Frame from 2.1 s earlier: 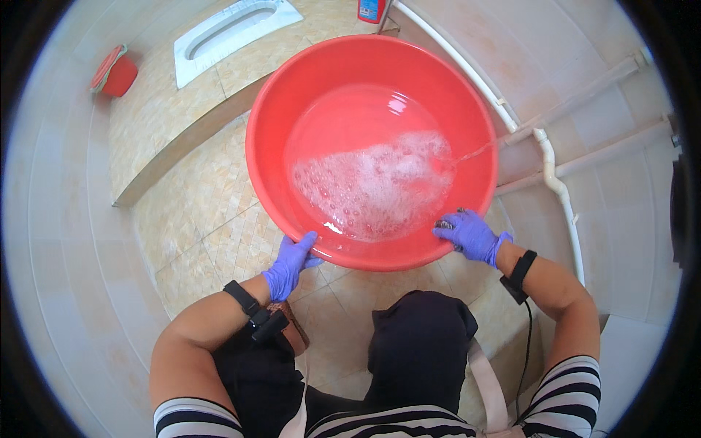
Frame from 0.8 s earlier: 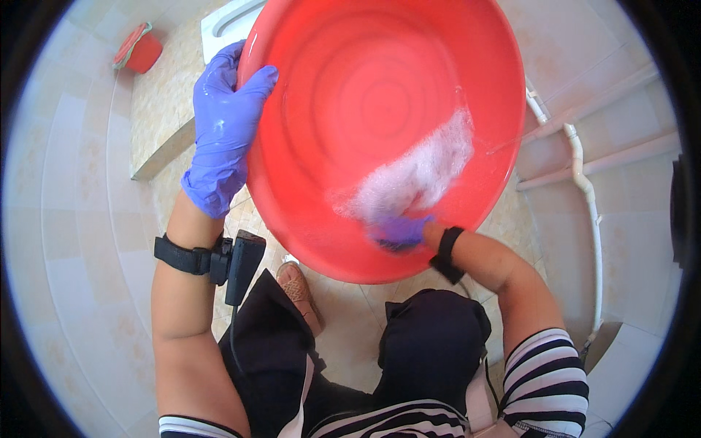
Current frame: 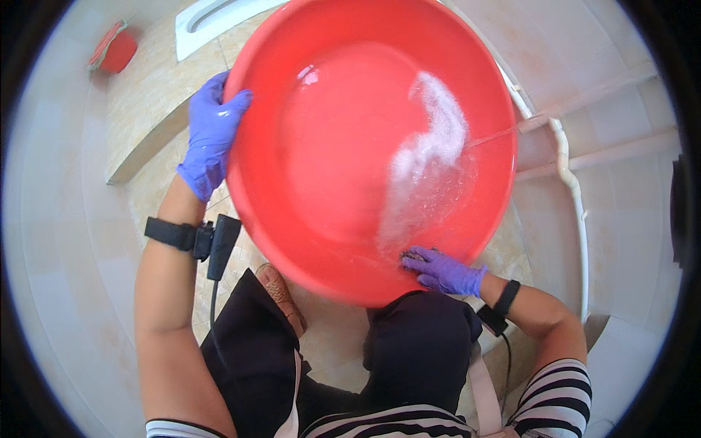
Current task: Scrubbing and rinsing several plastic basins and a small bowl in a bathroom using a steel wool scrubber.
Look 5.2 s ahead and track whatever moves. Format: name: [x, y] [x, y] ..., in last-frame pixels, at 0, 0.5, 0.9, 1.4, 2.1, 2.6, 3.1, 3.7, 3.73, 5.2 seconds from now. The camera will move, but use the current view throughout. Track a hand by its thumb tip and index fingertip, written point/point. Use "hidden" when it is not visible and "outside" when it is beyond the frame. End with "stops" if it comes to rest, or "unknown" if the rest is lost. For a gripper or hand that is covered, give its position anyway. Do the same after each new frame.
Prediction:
large red plastic basin: [370, 148] [374, 144] [390, 138] [381, 147] [361, 164] [362, 179] [359, 176] [362, 174] [361, 172] [364, 156]
steel wool scrubber: [411, 258] [468, 228] [507, 171] [468, 185] [370, 183] [342, 193] [361, 184] [316, 144] [328, 134] [496, 180]
left hand: [255, 87]/[247, 70] [250, 96]/[245, 78] [261, 83]/[252, 62] [262, 91]/[256, 69] [243, 137]/[240, 124] [255, 199]/[244, 190] [255, 200]/[237, 187] [259, 203]/[241, 193] [260, 202]/[242, 192] [237, 131]/[236, 116]
right hand: [426, 269]/[413, 253] [484, 229]/[474, 211] [508, 197]/[498, 180] [461, 198]/[462, 182] [370, 179]/[362, 159] [357, 185]/[345, 169] [370, 202]/[355, 190] [319, 162]/[313, 157] [328, 149]/[326, 143] [496, 189]/[497, 176]

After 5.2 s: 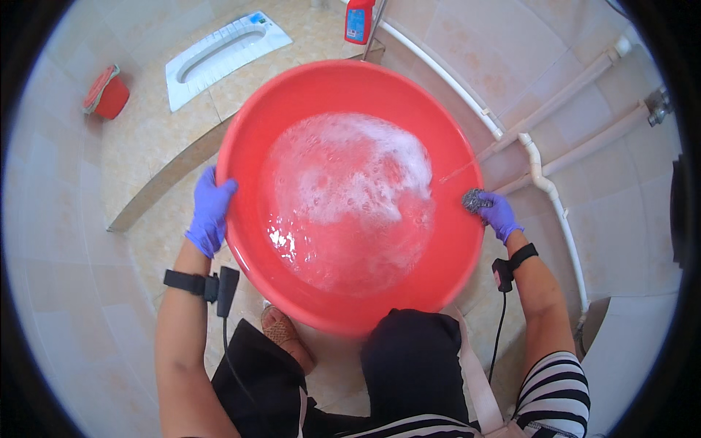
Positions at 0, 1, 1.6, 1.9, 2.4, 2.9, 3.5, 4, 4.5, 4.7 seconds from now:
large red plastic basin: [350, 197] [398, 72] [446, 101] [488, 93] [528, 143] [527, 152] [504, 129] [481, 109] [482, 111] [483, 105]
steel wool scrubber: [474, 200] [494, 240] [559, 272] [558, 192] [528, 247] [533, 139] [526, 158] [507, 97] [503, 78] [540, 109]
left hand: [235, 183]/[232, 169] outside [345, 131]/[362, 122] [452, 155]/[456, 134] [495, 99]/[458, 87] [511, 110]/[488, 102] [484, 94]/[470, 90] [506, 68]/[487, 69] [491, 63]/[469, 69] [505, 66]/[484, 71]
right hand: [476, 208]/[475, 196] [497, 248]/[496, 227] [561, 279]/[562, 256] [562, 223]/[568, 191] [515, 270]/[530, 239] [537, 174]/[533, 126] [525, 200]/[530, 141] [510, 116]/[518, 96] [497, 90]/[509, 75] [530, 113]/[534, 106]

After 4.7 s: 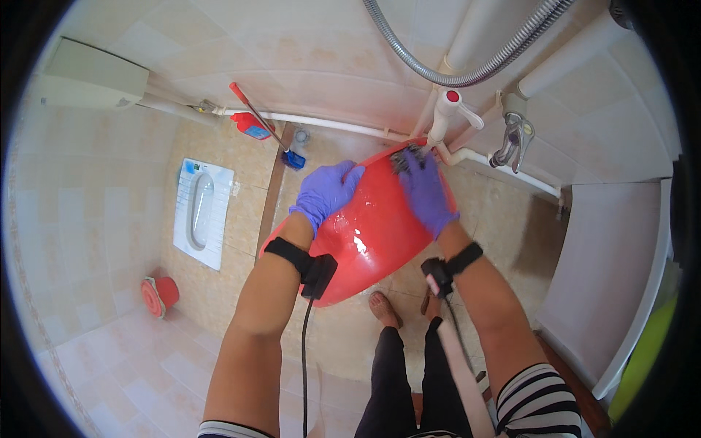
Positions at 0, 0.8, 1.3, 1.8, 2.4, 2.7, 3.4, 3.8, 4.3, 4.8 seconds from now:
large red plastic basin: [367, 224] [362, 233] [367, 235] [338, 233] [372, 251] [390, 237] [352, 230] [357, 230] [389, 238] [357, 215]
steel wool scrubber: [407, 161] [373, 189] [406, 161] [414, 186] [410, 217] [363, 249] [386, 162] [350, 263] [408, 253] [376, 213]
left hand: [361, 169]/[352, 170] [333, 201]/[325, 205] [309, 236]/[303, 239] [272, 243]/[272, 244] [342, 223]/[327, 232] [336, 232]/[324, 243] [287, 246]/[284, 248] [318, 201]/[309, 198] [328, 235]/[321, 236] [314, 177]/[302, 183]
right hand: [400, 179]/[402, 160] [376, 200]/[371, 182] [389, 174]/[387, 159] [408, 191]/[407, 178] [401, 233]/[403, 213] [380, 250]/[367, 235] [385, 172]/[390, 154] [358, 257]/[352, 243] [405, 273]/[406, 252] [386, 219]/[377, 209]

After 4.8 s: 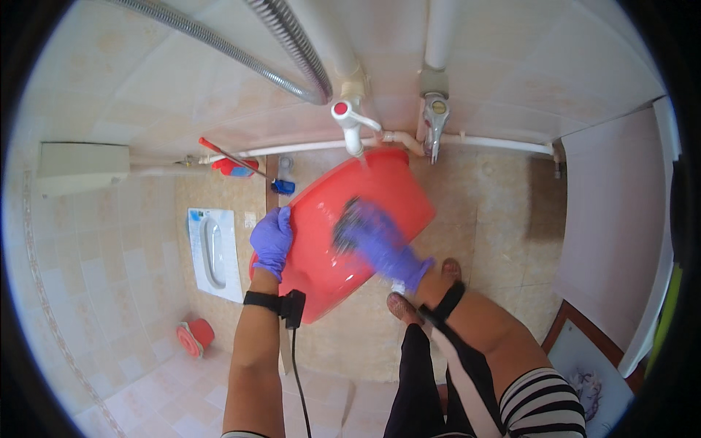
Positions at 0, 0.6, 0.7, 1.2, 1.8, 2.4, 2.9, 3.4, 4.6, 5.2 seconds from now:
large red plastic basin: [340, 230] [353, 238] [337, 240] [336, 247] [360, 257] [347, 244] [332, 257] [320, 261] [322, 265] [322, 267]
steel wool scrubber: [350, 226] [397, 166] [350, 196] [398, 204] [380, 213] [395, 208] [340, 231] [358, 219] stops
left hand: [289, 206]/[284, 212] [293, 218]/[292, 229] [287, 219]/[286, 230] [274, 252]/[272, 252] [318, 238]/[312, 242] [312, 246]/[304, 260] [339, 259]/[314, 226] [347, 232]/[336, 215] [358, 230]/[347, 215] [355, 229]/[343, 214]
right hand: [361, 229]/[352, 221] [386, 183]/[378, 170] [359, 214]/[350, 200] [403, 211]/[399, 196] [384, 233]/[381, 207] [394, 219]/[396, 202] [349, 241]/[345, 225] [346, 315]/[342, 293] [330, 335]/[327, 323] [356, 342]/[344, 338]

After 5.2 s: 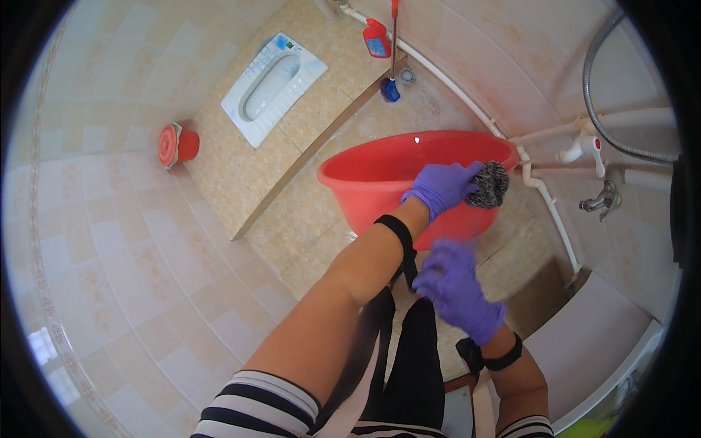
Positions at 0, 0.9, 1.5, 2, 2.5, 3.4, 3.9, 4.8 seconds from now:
large red plastic basin: [414, 186] [414, 186] [417, 184] [416, 184] [419, 187] [416, 184] [418, 179] [433, 181]
right hand: [424, 279]/[422, 270] [418, 237]/[416, 227] [404, 277]/[403, 255] [416, 285]/[398, 269] [410, 276]/[413, 262] [390, 231]/[397, 223] [381, 233]/[377, 230] [389, 259]/[371, 245]

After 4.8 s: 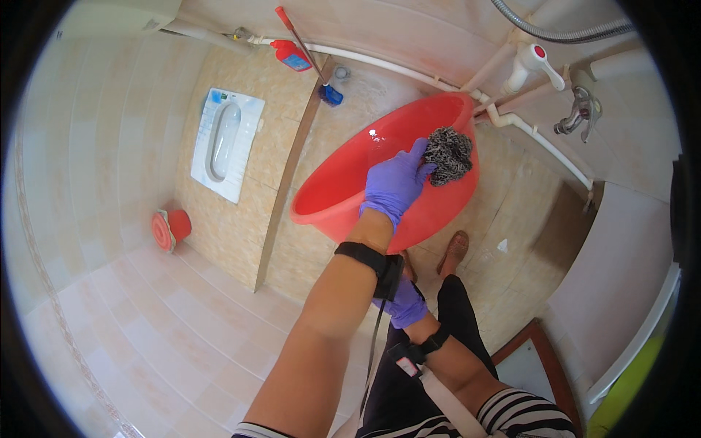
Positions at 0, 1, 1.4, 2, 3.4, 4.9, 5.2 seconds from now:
large red plastic basin: [389, 175] [385, 172] [390, 172] [402, 173] [388, 178] [370, 185] [367, 188]
steel wool scrubber: [447, 155] [445, 154] [436, 150] [422, 143] [402, 141] stops
left hand: [431, 165]/[420, 141] [429, 164]/[420, 143] [421, 162]/[412, 139] [413, 160]/[404, 133] [432, 285]/[438, 276] [451, 255]/[440, 236] [438, 260]/[435, 242]
right hand: [379, 266]/[358, 259] [402, 250]/[401, 231] [432, 184]/[441, 145] [423, 157]/[422, 126] [408, 137]/[405, 127] [403, 142]/[404, 128] [403, 141]/[403, 128]

